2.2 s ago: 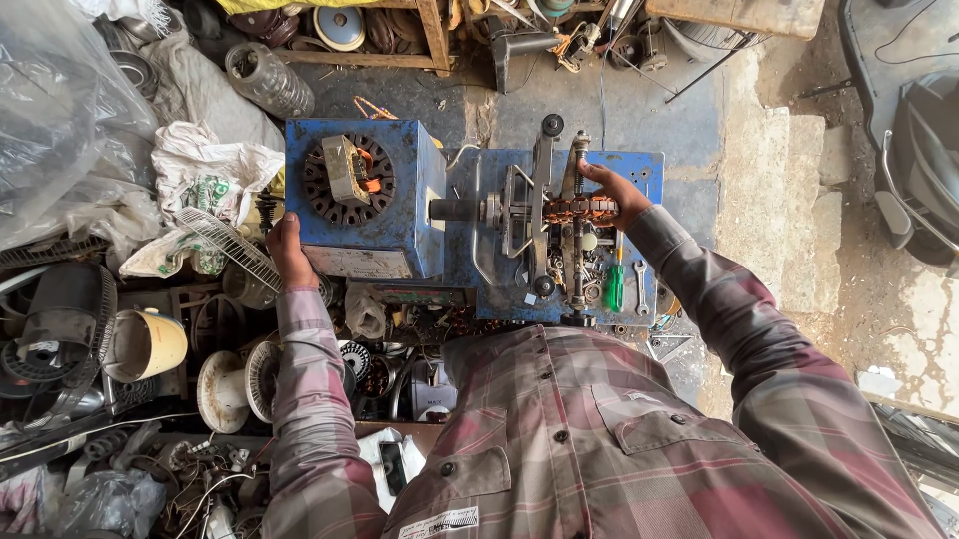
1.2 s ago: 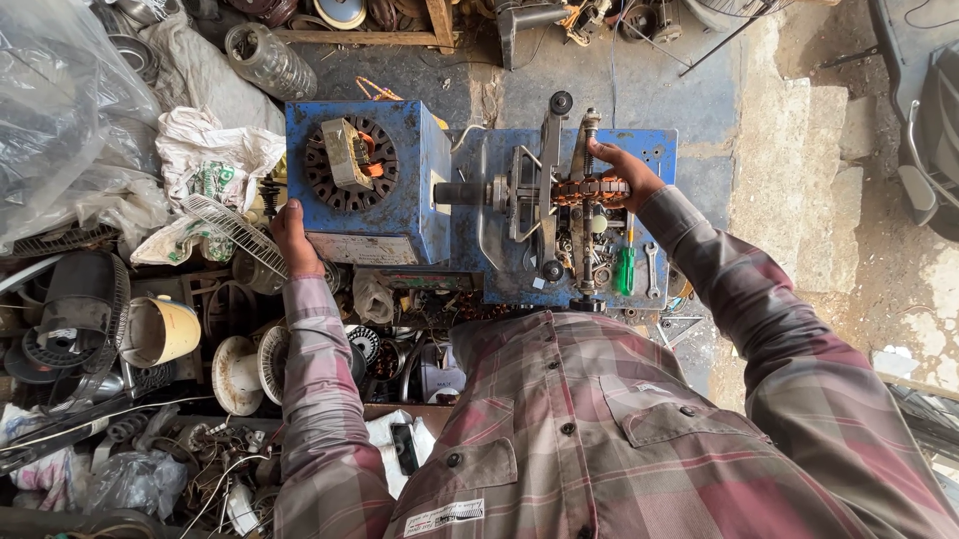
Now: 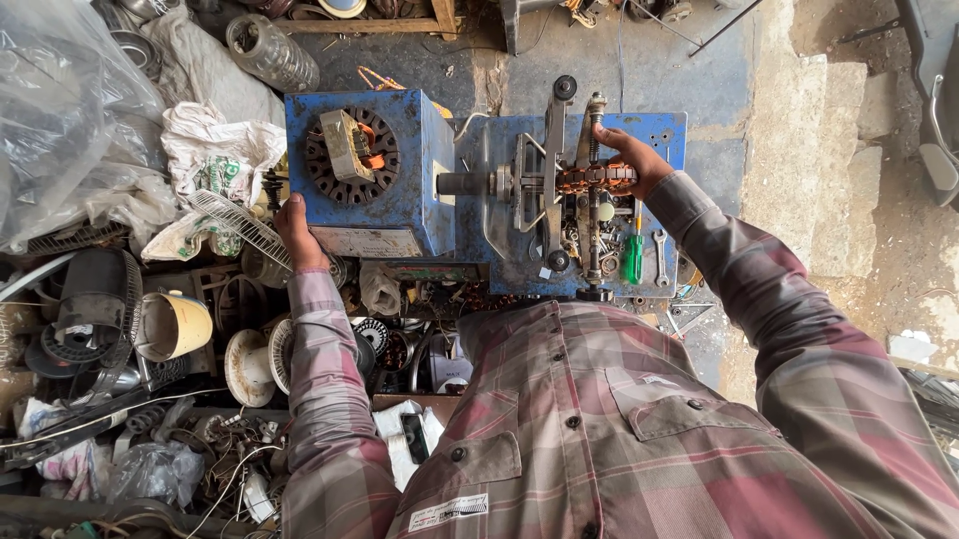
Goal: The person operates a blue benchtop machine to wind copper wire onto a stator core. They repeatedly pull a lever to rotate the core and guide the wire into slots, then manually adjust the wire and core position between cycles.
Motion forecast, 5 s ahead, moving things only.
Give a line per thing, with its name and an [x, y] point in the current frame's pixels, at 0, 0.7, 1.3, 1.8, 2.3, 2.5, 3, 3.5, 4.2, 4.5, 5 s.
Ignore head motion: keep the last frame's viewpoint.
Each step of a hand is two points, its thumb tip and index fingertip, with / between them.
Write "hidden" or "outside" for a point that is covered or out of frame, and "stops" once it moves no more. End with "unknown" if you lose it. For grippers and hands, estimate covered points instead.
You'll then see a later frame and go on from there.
left hand: [295, 191]/[300, 219] [295, 193]/[299, 220] [293, 194]/[297, 222] [292, 196]/[297, 222] [291, 196]/[297, 222] [292, 195]/[297, 222] [295, 192]/[299, 221] [296, 189]/[299, 217] [294, 193]/[299, 219] [292, 193]/[292, 189] [475, 227]/[461, 209]
right hand: [598, 124]/[596, 132] [599, 125]/[596, 133] [598, 124]/[593, 133] [597, 125]/[596, 133] [598, 125]/[597, 134] [599, 125]/[595, 134] [600, 123]/[596, 133] [600, 122]/[596, 132] [596, 124]/[595, 134] [626, 131]/[644, 122] [576, 199]/[617, 151]

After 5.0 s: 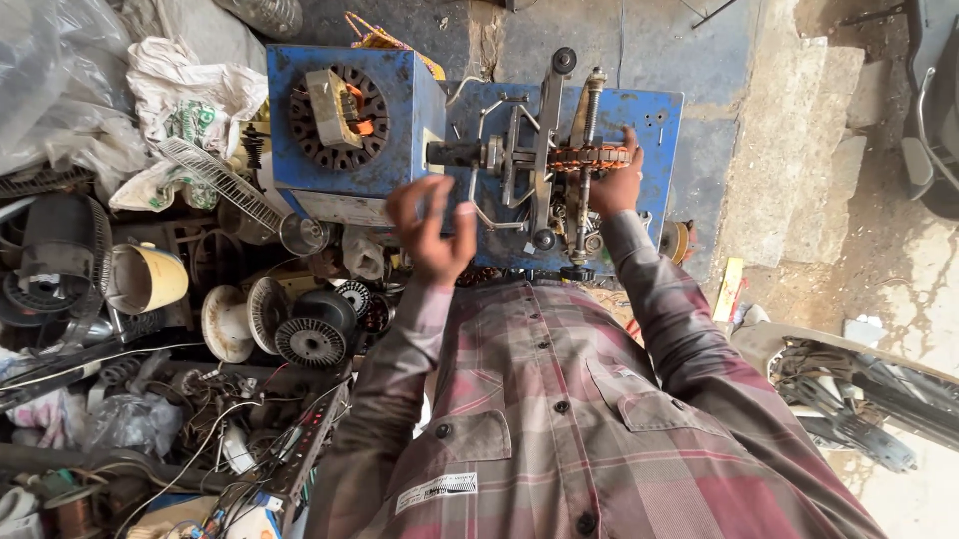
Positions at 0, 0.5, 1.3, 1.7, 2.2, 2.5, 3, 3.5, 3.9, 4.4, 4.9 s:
round stator core with copper windings: [590, 157] [616, 159] [626, 168] [615, 168] [621, 165] [619, 158] [619, 158] [613, 152] [610, 155] [596, 159] [597, 164]
left hand: [464, 200]/[451, 180] [553, 170]/[546, 153] [608, 182]/[602, 185] [603, 202]/[602, 203] [588, 144]/[568, 160] [606, 116]/[595, 108] [598, 108]/[595, 95] [578, 106]/[576, 87] [582, 97]/[580, 86] [581, 88]/[586, 85] [227, 270]/[157, 255]
right hand: [567, 172]/[611, 126] [612, 174]/[650, 140] [621, 175]/[649, 145] [620, 173]/[623, 157] [592, 204]/[606, 179] [523, 244]/[525, 207] [629, 187]/[662, 165] [657, 140]/[646, 141] [608, 163]/[618, 157] [614, 153]/[604, 145] [614, 162]/[602, 157]

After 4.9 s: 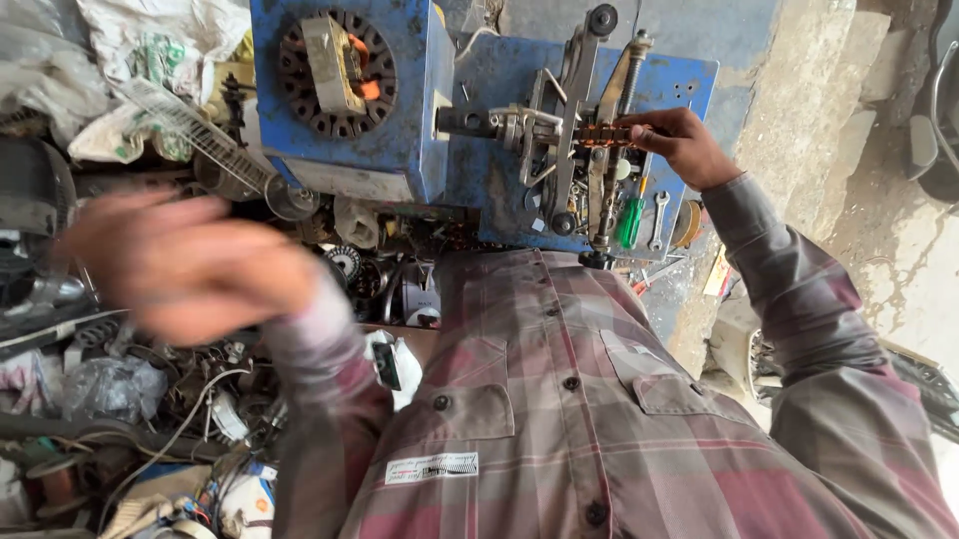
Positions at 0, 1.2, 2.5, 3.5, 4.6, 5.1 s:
round stator core with copper windings: [611, 135] [611, 120] [596, 106] [599, 119] [599, 131] [603, 145]
left hand: [215, 252]/[133, 234] [308, 191]/[308, 190] [244, 116]/[234, 102] [252, 92]/[257, 88] [251, 105]/[253, 116] [255, 126]/[257, 127]
right hand: [632, 133]/[618, 126] [631, 75]/[627, 73] [610, 55]/[607, 56] [613, 61]/[602, 71] [617, 74]/[610, 76] [618, 86]/[613, 84]

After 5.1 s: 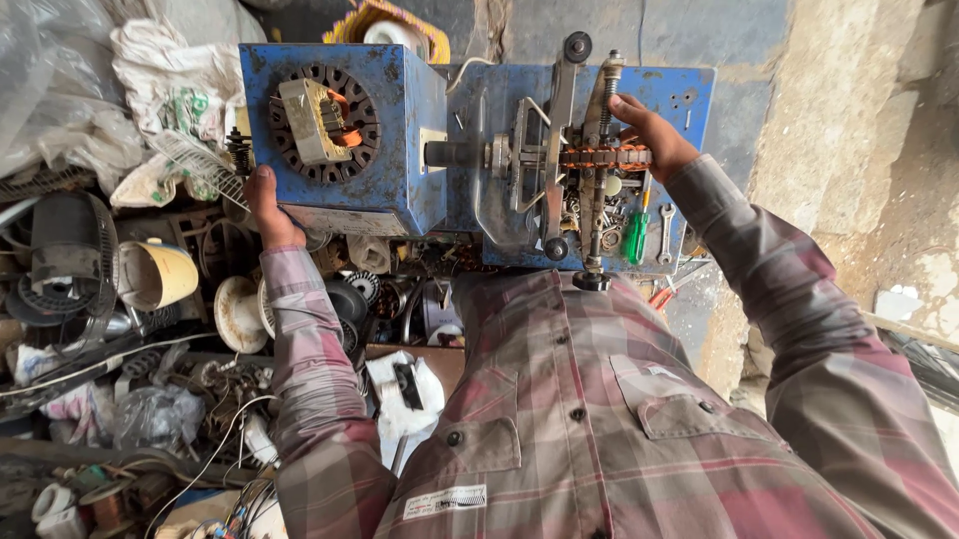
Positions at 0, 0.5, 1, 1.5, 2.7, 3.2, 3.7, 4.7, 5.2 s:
round stator core with copper windings: [607, 157] [612, 206] [609, 166] [609, 131] [612, 126] [611, 123] [608, 127] [616, 133] [614, 132]
left hand: [262, 171]/[266, 171] [244, 227]/[254, 198] [262, 180]/[264, 166] [269, 133]/[270, 127] [285, 134]/[295, 132] [287, 133]/[296, 155] [282, 130]/[294, 134] [278, 138]/[288, 155] [277, 140]/[283, 168]
right hand: [615, 98]/[613, 94] [623, 137]/[628, 132] [620, 103]/[619, 97] [620, 75]/[611, 85] [620, 71]/[617, 77] [620, 70]/[612, 81] [620, 73]/[618, 73] [627, 78]/[616, 85] [622, 76]/[619, 87]

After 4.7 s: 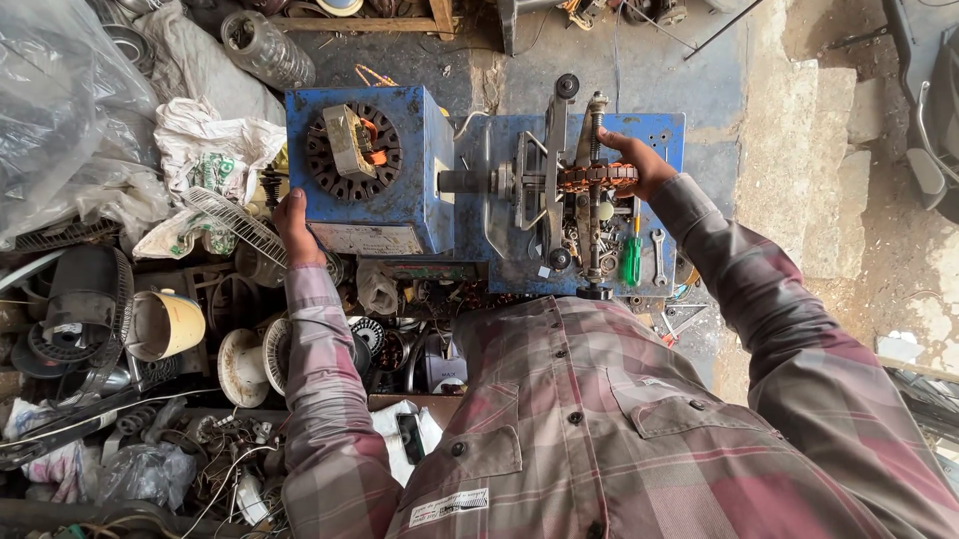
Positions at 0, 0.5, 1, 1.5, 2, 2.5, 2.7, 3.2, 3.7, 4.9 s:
left hand: [296, 185]/[303, 201] [295, 186]/[298, 213] [292, 186]/[295, 215] [294, 185]/[295, 215] [296, 186]/[297, 215] [291, 187]/[297, 196] [289, 186]/[290, 188] [291, 188]/[293, 218] [290, 188]/[294, 215] [290, 183]/[299, 203]

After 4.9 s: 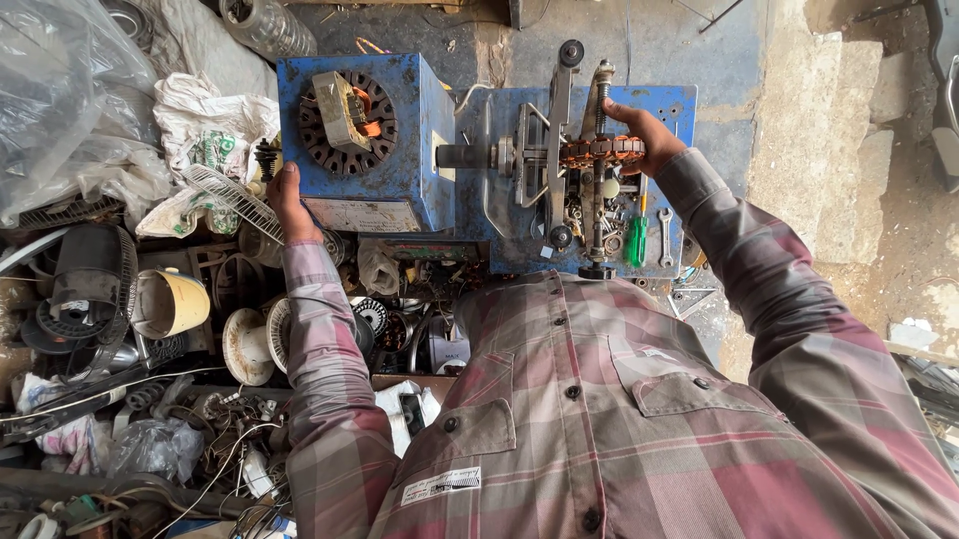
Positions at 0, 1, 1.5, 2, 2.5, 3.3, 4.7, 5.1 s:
round stator core with copper windings: [602, 150] [590, 163] [589, 164] [606, 156] [602, 151] [602, 158] [634, 160] [646, 157]
left hand: [290, 158]/[299, 178] [277, 178]/[284, 164] [280, 179]/[291, 168] [296, 169]/[299, 164] [292, 158]/[299, 166] [290, 170]/[294, 170] [617, 217]/[613, 205] [618, 159]/[609, 163]
right hand: [609, 100]/[605, 113] [583, 158]/[583, 107] [586, 132]/[586, 103] [606, 105]/[604, 128] [609, 103]/[606, 113] [608, 104]/[605, 118] [663, 167]/[675, 151] [630, 194]/[640, 169]

